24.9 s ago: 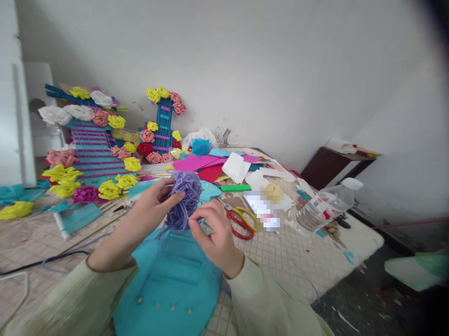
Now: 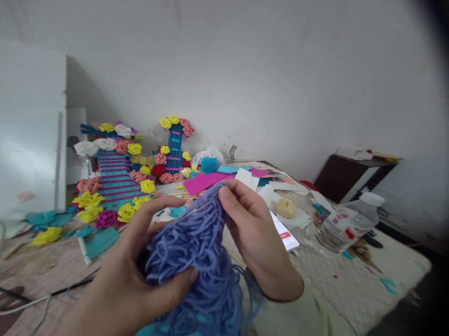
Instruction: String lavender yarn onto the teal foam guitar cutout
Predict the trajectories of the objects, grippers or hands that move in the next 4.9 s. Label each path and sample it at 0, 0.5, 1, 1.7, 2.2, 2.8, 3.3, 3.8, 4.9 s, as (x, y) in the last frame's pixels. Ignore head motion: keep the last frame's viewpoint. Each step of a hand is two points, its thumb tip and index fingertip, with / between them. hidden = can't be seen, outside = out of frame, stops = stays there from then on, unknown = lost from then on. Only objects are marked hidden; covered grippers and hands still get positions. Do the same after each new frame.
lavender yarn bundle: (196, 261) (174, 250) (174, 253) (173, 263) (177, 272) (175, 269) (170, 262) (171, 265) (169, 268)
left hand: (192, 265)/(182, 205) (186, 257)/(166, 196) (193, 258)/(167, 195) (200, 304)/(172, 202) (172, 234)/(169, 200) (169, 229)/(166, 195) (166, 224)/(161, 193) (165, 222)/(163, 194) (165, 228)/(161, 194)
right hand: (217, 189)/(212, 191) (192, 239)/(190, 240) (193, 243)/(188, 237) (189, 272)/(184, 249) (184, 272)/(182, 255) (194, 245)/(194, 246) (261, 198)/(251, 209) (201, 233)/(199, 236) (196, 234)/(191, 227)

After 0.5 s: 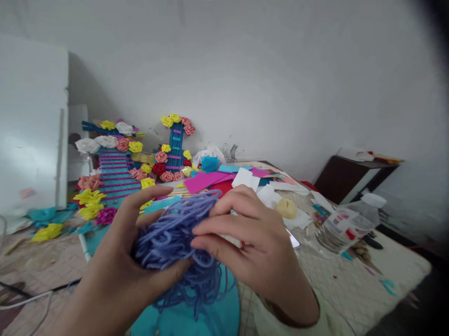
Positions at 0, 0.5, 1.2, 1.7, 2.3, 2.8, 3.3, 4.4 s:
lavender yarn bundle: (177, 247) (177, 250) (177, 260) (180, 269) (178, 266) (172, 259) (173, 262) (172, 265)
left hand: (189, 254)/(169, 193) (195, 256)/(171, 192) (203, 301)/(175, 199) (174, 231)/(172, 198) (172, 226)/(169, 192) (169, 221)/(164, 190) (168, 219)/(165, 191) (167, 225)/(164, 191)
right hand: (196, 236)/(193, 237) (196, 241)/(191, 235) (192, 269)/(187, 246) (187, 269)/(185, 252) (197, 243)/(197, 244) (266, 197)/(256, 207) (204, 231)/(202, 233) (199, 232)/(194, 225)

